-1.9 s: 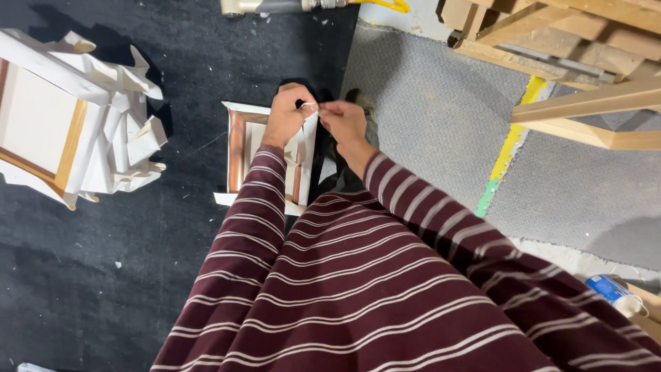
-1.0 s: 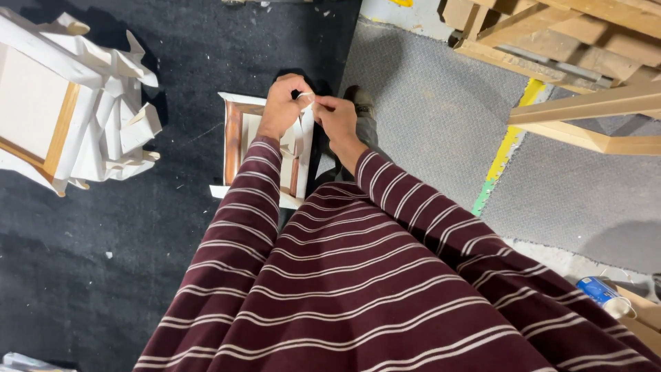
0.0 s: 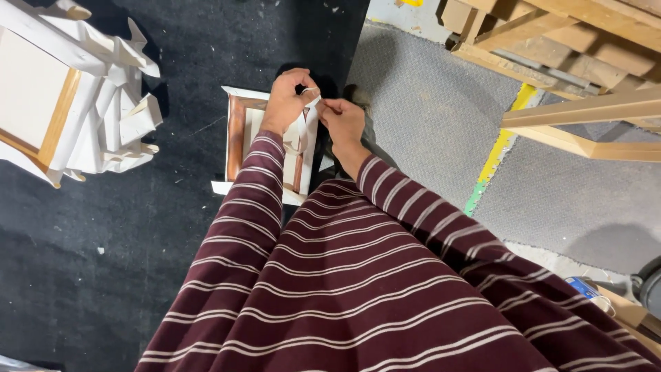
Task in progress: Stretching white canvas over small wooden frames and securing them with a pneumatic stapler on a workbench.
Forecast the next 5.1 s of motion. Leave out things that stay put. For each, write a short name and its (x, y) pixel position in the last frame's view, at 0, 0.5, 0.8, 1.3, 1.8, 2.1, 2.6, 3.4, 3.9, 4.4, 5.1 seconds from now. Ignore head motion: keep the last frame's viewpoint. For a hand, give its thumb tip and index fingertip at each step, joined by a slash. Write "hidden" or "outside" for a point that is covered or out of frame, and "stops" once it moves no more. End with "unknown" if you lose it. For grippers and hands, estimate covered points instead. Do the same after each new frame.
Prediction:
small wooden frame with white canvas: (270, 146) (269, 145) (269, 144) (270, 149) (267, 149) (267, 145) (280, 146) (271, 126) (272, 130) (270, 130) (262, 125)
small razor blade: (320, 102) (316, 100) (315, 101) (312, 107) (316, 106) (321, 104) (318, 83) (242, 74) (245, 76) (258, 80) (260, 83)
thin curled canvas strip: (301, 128) (300, 131) (299, 131) (297, 134) (288, 134) hidden hidden (257, 129) stops
left hand: (314, 91)/(314, 94) (313, 89)/(312, 93) (311, 88)/(310, 93) (306, 87)/(305, 91) (282, 112)/(282, 108) (314, 125)/(296, 94) (286, 88)/(262, 89) (243, 85)/(226, 65) (245, 85)/(241, 59) (244, 87)/(239, 61) (255, 82)/(245, 89)
right hand: (318, 104)/(316, 101) (314, 107)/(312, 106) (313, 113)/(313, 116) (309, 117)/(307, 117) (317, 111)/(314, 100) (324, 111)/(323, 100) (320, 87)/(317, 80) (247, 70)/(235, 65) (250, 71)/(240, 68) (264, 82)/(252, 77) (265, 84)/(253, 76)

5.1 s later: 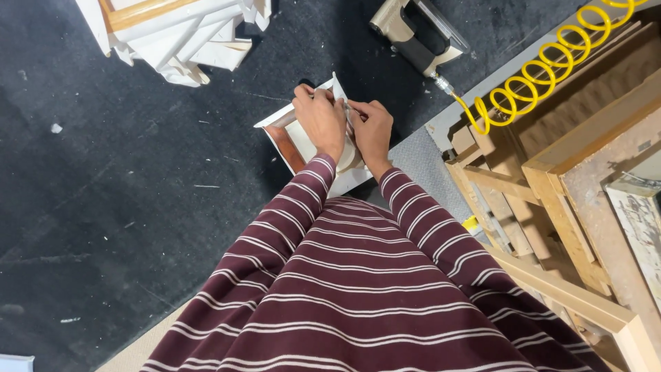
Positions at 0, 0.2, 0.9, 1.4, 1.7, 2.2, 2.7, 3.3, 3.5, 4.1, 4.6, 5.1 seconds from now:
small razor blade: (348, 109) (350, 107) (349, 104) (356, 125) (358, 126) (364, 141) (370, 152) (375, 161) (377, 166) (395, 156) (368, 106) (352, 96)
left hand: (340, 102)/(329, 102) (337, 100)/(330, 102) (337, 94)/(343, 98) (338, 92)/(342, 96) (338, 91)/(342, 97) (340, 91)/(342, 97) (341, 91)/(341, 96) (341, 90)/(341, 94) (342, 90)/(342, 94) (348, 109)/(338, 108) (353, 114)/(337, 108) (342, 102)/(339, 106)
right hand: (351, 113)/(347, 101) (351, 112)/(347, 101) (351, 107)/(348, 99) (359, 126)/(358, 118) (360, 129)/(359, 121) (366, 143)/(364, 136) (372, 153)/(370, 146) (379, 162)/(375, 156) (380, 165)/(377, 160) (394, 160)/(393, 149) (369, 112)/(367, 101) (355, 100)/(352, 89)

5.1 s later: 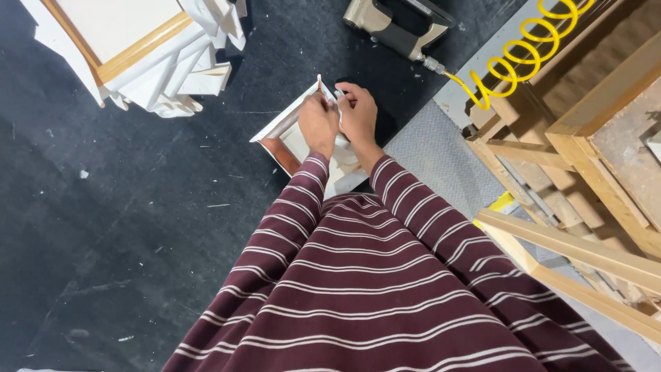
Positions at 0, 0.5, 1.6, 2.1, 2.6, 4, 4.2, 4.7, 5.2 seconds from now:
small razor blade: (339, 94) (338, 94) (332, 109) (330, 110) (328, 108) (337, 109) (335, 108) (336, 119) (342, 123)
left hand: (330, 102)/(328, 107) (333, 109)/(329, 114) (333, 116)/(331, 121) (332, 116)/(331, 120) (331, 116)/(330, 118) (328, 110)/(324, 117) stops
right hand: (343, 98)/(338, 87) (337, 99)/(335, 88) (333, 107)/(335, 102) (332, 106)/(334, 101) (331, 101)/(333, 96) (344, 111)/(337, 102) (338, 106)/(328, 103) (343, 119)/(335, 118) (346, 124)/(340, 121)

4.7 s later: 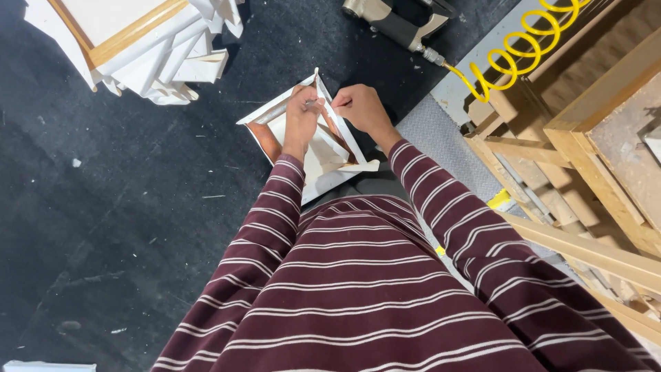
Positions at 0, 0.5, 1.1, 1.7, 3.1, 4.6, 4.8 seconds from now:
small razor blade: (333, 109) (339, 113) (348, 140) (354, 148) (351, 150) (364, 167) (366, 169)
right hand: (339, 109)/(331, 108) (343, 114)/(337, 111) (352, 142)/(347, 139) (357, 147)/(353, 143) (355, 151)/(350, 147) (368, 167)/(363, 166) (370, 169)/(366, 169)

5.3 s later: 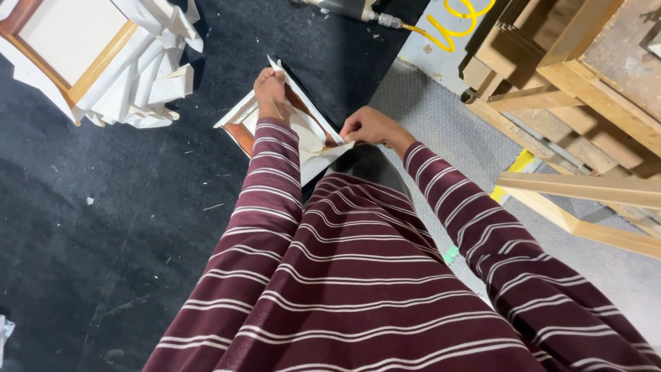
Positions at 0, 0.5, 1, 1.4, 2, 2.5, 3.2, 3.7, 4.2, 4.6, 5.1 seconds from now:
small wooden frame with white canvas: (283, 128) (280, 127) (285, 126) (283, 124) (280, 140) (282, 142) (278, 140) stops
small razor blade: (342, 141) (346, 142) (357, 128) (351, 104) (332, 78) (324, 78) (320, 83) (320, 93) (325, 105) (328, 127) (330, 140)
thin curled canvas strip: (308, 127) (308, 130) (302, 109) (283, 101) (275, 112) (252, 141) stops
wide white canvas strip: hidden hidden (318, 159) (319, 147) (324, 133) (323, 124) stops
left hand: (281, 78)/(277, 79) (278, 74)/(274, 72) (271, 62)/(266, 56) (260, 97)/(253, 76) (274, 122)/(261, 117) (315, 79)/(316, 78) (315, 77)/(318, 77) (315, 76)/(317, 76) (314, 73)/(315, 73) (311, 75)/(315, 75) (309, 75)/(315, 74)
right hand: (345, 140)/(343, 142) (354, 140)/(350, 140) (364, 128)/(357, 123) (357, 102)/(353, 96) (337, 79)/(335, 72) (329, 79)/(324, 72) (329, 85)/(319, 79) (328, 91)/(320, 88) (332, 108)/(323, 105) (329, 125)/(325, 125) (330, 137)/(327, 140)

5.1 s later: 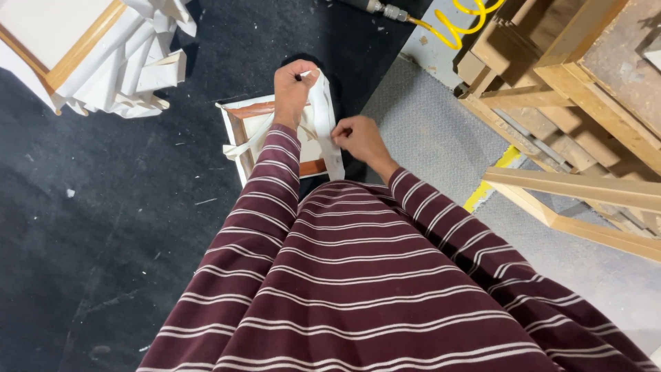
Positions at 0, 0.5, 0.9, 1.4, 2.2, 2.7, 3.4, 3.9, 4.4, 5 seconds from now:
small razor blade: (334, 139) (338, 147) (340, 150) (343, 160) (344, 159) (345, 163) (365, 166) (366, 158) (362, 150) (397, 140)
wide white canvas strip: (325, 124) (324, 122) (324, 118) (324, 117) (323, 117) (321, 113) (319, 91) (216, 269) hidden hidden
left hand: (314, 72)/(321, 71) (311, 67)/(317, 67) (310, 63)/(314, 63) (308, 61)/(312, 61) (305, 61)/(310, 59) (301, 60)/(304, 54) (283, 53)/(282, 46) (249, 178)/(243, 172) (349, 167)/(352, 156) (361, 148)/(357, 146)
right hand: (333, 136)/(330, 140) (338, 148)/(336, 149) (340, 148)/(337, 151) (343, 158)/(342, 160) (342, 160)/(342, 160) (343, 161)/(342, 161) (371, 162)/(366, 163) (371, 154)/(365, 153) (366, 146)/(363, 146) (399, 142)/(393, 144)

